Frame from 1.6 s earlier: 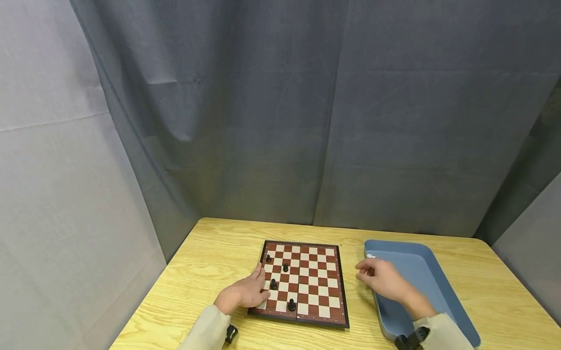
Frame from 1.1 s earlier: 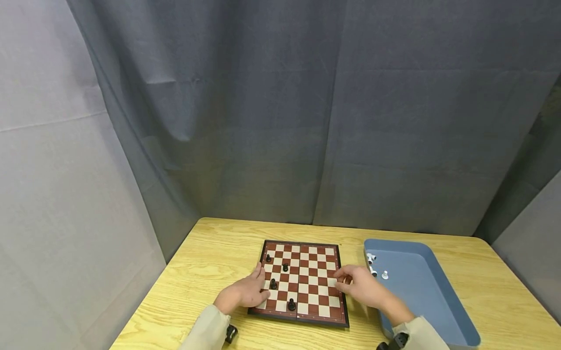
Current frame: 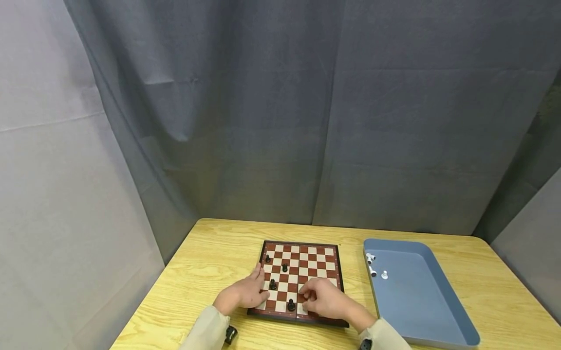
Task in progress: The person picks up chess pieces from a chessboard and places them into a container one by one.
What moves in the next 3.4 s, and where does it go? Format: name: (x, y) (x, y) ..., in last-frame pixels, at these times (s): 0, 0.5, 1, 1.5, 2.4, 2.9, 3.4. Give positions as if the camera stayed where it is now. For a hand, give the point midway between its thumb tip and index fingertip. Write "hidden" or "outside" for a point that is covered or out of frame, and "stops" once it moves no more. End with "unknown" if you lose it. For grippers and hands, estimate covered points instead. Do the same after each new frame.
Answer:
tall black chess piece: (291, 305) (291, 305) (291, 305) (292, 304) (301, 294) (317, 284) (338, 276)
right hand: (306, 297) (301, 300) (298, 302) (295, 304) (305, 293) (321, 282) (340, 274)

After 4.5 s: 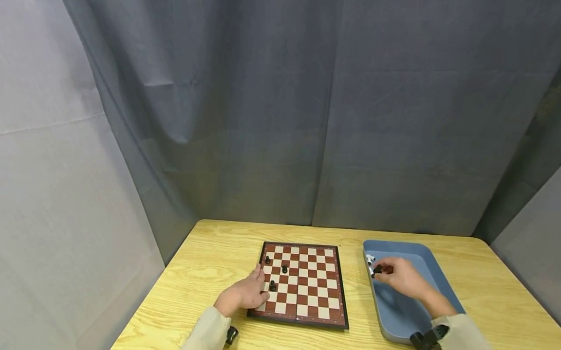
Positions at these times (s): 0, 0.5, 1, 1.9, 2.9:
tall black chess piece: (378, 269) (387, 271) (396, 270) (399, 272) hidden
right hand: (377, 270) (386, 271) (396, 270) (401, 273) (373, 266)

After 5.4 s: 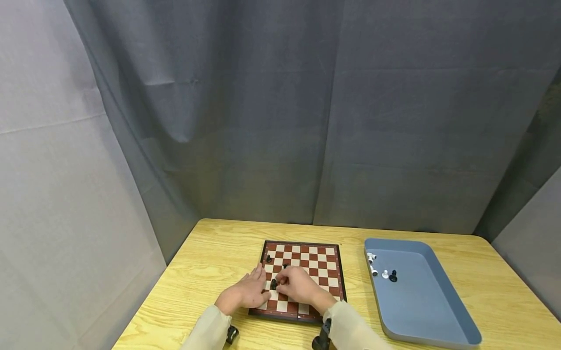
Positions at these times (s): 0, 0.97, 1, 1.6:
black chess pawn: (273, 284) (275, 283) (275, 283) (287, 278)

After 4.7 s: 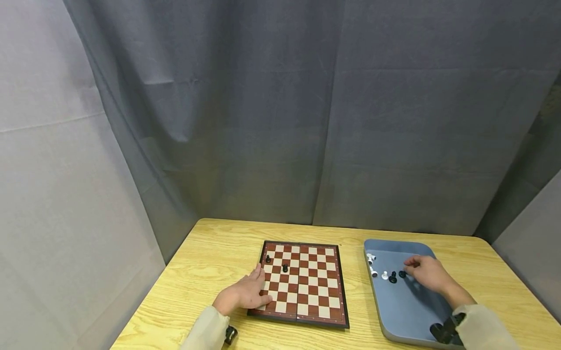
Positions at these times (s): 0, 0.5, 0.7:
right hand: (410, 264) (391, 256) unknown

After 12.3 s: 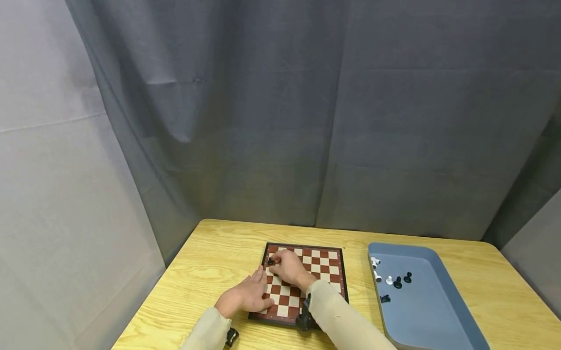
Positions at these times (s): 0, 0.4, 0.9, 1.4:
black chess pawn: (271, 262) (271, 261) (271, 261) (283, 262)

